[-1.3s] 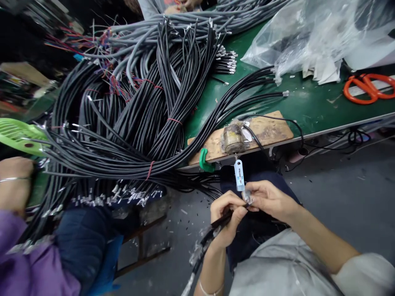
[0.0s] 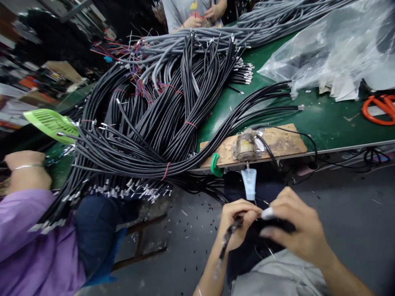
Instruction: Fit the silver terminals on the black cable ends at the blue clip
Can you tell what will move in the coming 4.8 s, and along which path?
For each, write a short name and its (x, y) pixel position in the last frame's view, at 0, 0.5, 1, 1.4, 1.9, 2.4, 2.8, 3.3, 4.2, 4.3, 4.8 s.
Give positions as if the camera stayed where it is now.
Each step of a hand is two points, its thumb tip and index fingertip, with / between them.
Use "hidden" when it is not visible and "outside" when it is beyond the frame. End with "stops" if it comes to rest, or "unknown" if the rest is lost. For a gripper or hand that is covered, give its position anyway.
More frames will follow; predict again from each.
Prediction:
small bunch of black cables: (236, 224) (237, 230) (234, 233) (240, 232) (237, 232) (234, 232) (232, 226) (229, 218) (240, 227) (240, 228) (237, 233)
left hand: (258, 215)/(263, 219) (252, 220)/(259, 222) (249, 219)/(254, 233) (263, 221)/(258, 232) (253, 216)/(254, 238) (254, 219)/(254, 228) (256, 221)/(252, 222) (250, 210)/(246, 210) (264, 222)/(256, 222) (265, 229)/(252, 227) (253, 224)/(257, 223)
right hand: (260, 225)/(261, 216) (258, 213)/(259, 217) (256, 208)/(250, 217) (256, 201)/(268, 217) (258, 218)/(257, 215) (255, 212)/(256, 215) (257, 191)/(261, 193) (251, 170)/(242, 183) (250, 232)/(248, 224) (246, 226)/(244, 228) (256, 213)/(256, 217)

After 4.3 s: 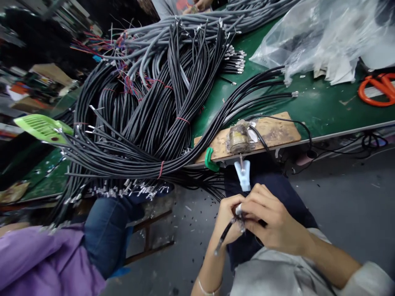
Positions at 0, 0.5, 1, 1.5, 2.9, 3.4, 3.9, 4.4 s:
small bunch of black cables: (237, 219) (234, 223) (234, 226) (233, 225) (234, 222) (226, 224) (220, 221) (226, 214)
left hand: (262, 218)/(249, 217) (250, 214)/(254, 213) (253, 212)/(256, 219) (250, 207)/(250, 213) (250, 205)/(251, 214) (246, 208)/(246, 224) (236, 201)/(243, 215) (247, 207)/(244, 211)
right hand: (243, 217)/(240, 219) (252, 203)/(253, 207) (259, 180)/(266, 194) (255, 193)/(253, 199) (250, 194)/(249, 199) (244, 199)/(247, 200) (246, 205)/(245, 194) (245, 190)/(250, 197)

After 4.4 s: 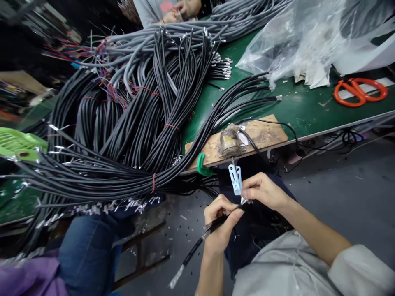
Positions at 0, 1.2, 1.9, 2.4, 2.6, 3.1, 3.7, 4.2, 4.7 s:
small bunch of black cables: (220, 220) (222, 225) (225, 229) (232, 229) (229, 232) (225, 230) (224, 223) stops
left hand: (242, 210)/(239, 215) (242, 211)/(247, 215) (245, 216)/(246, 214) (246, 212)/(245, 219) (243, 209)/(245, 217) (241, 209)/(242, 226) (249, 214)/(246, 218) (244, 207)/(244, 213) (245, 207)/(244, 214)
right hand: (237, 193)/(243, 200) (257, 189)/(259, 193) (245, 203)/(246, 207) (244, 201)/(246, 210) (242, 199)/(240, 204) (242, 204)/(245, 204) (247, 205)/(244, 208) (251, 202)/(250, 192) (250, 199)/(249, 187)

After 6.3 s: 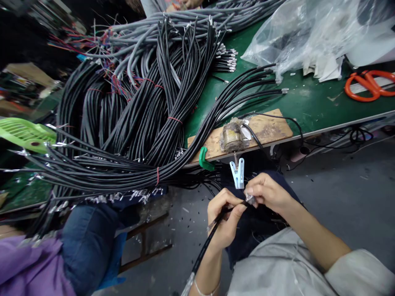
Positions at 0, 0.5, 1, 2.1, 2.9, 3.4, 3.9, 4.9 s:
small bunch of black cables: (224, 212) (221, 206) (218, 213) (223, 225) (222, 225) (226, 217) (226, 218) (223, 220)
left hand: (245, 206)/(244, 211) (239, 197)/(238, 198) (235, 202)/(238, 207) (239, 205)/(242, 218) (237, 203)/(238, 214) (242, 204)/(240, 211) (240, 203)/(242, 210) (236, 200)/(239, 211)
right hand: (245, 189)/(251, 199) (239, 160)/(230, 175) (253, 166)/(244, 176) (243, 196)/(241, 206) (248, 207)/(247, 208) (249, 198)/(249, 188) (240, 202)/(239, 194) (244, 196)/(240, 201)

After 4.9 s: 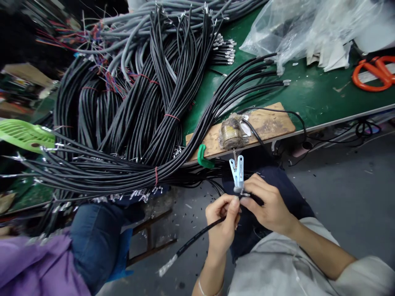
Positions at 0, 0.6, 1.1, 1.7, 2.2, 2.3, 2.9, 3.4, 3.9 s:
small bunch of black cables: (223, 219) (221, 210) (223, 202) (222, 216) (226, 223) (237, 208) (237, 207) (232, 205) (242, 206)
left hand: (236, 198)/(240, 209) (243, 207)/(239, 210) (237, 194)/(237, 198) (239, 202)/(246, 216) (247, 209)/(247, 212) (249, 211)/(248, 213) (243, 206)/(245, 207) (241, 197)/(243, 197) (250, 198)/(249, 204)
right hand: (244, 194)/(240, 199) (243, 163)/(244, 177) (239, 158)/(227, 170) (246, 202)/(242, 203) (243, 206)/(243, 206) (241, 220)/(240, 211) (245, 197)/(249, 202) (242, 192)/(246, 196) (253, 192)/(247, 199)

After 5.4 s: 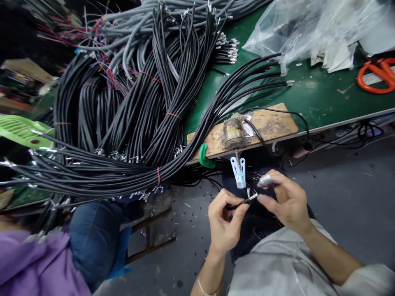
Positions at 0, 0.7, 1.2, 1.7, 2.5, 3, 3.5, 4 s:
small bunch of black cables: (235, 206) (238, 207) (240, 209) (240, 208) (234, 209) (231, 196) (230, 198) (234, 214)
left hand: (245, 203)/(243, 209) (245, 201)/(247, 218) (246, 205)/(248, 216) (245, 207)/(243, 214) (239, 208)/(241, 209) (237, 195)/(239, 196) (235, 197)/(237, 198) (234, 211)/(237, 218)
right hand: (257, 192)/(261, 185) (253, 210)/(247, 193) (249, 201)/(251, 195) (249, 206)/(243, 204) (242, 165)/(246, 178) (241, 159)/(231, 179) (246, 168)/(242, 173) (245, 211)/(246, 194)

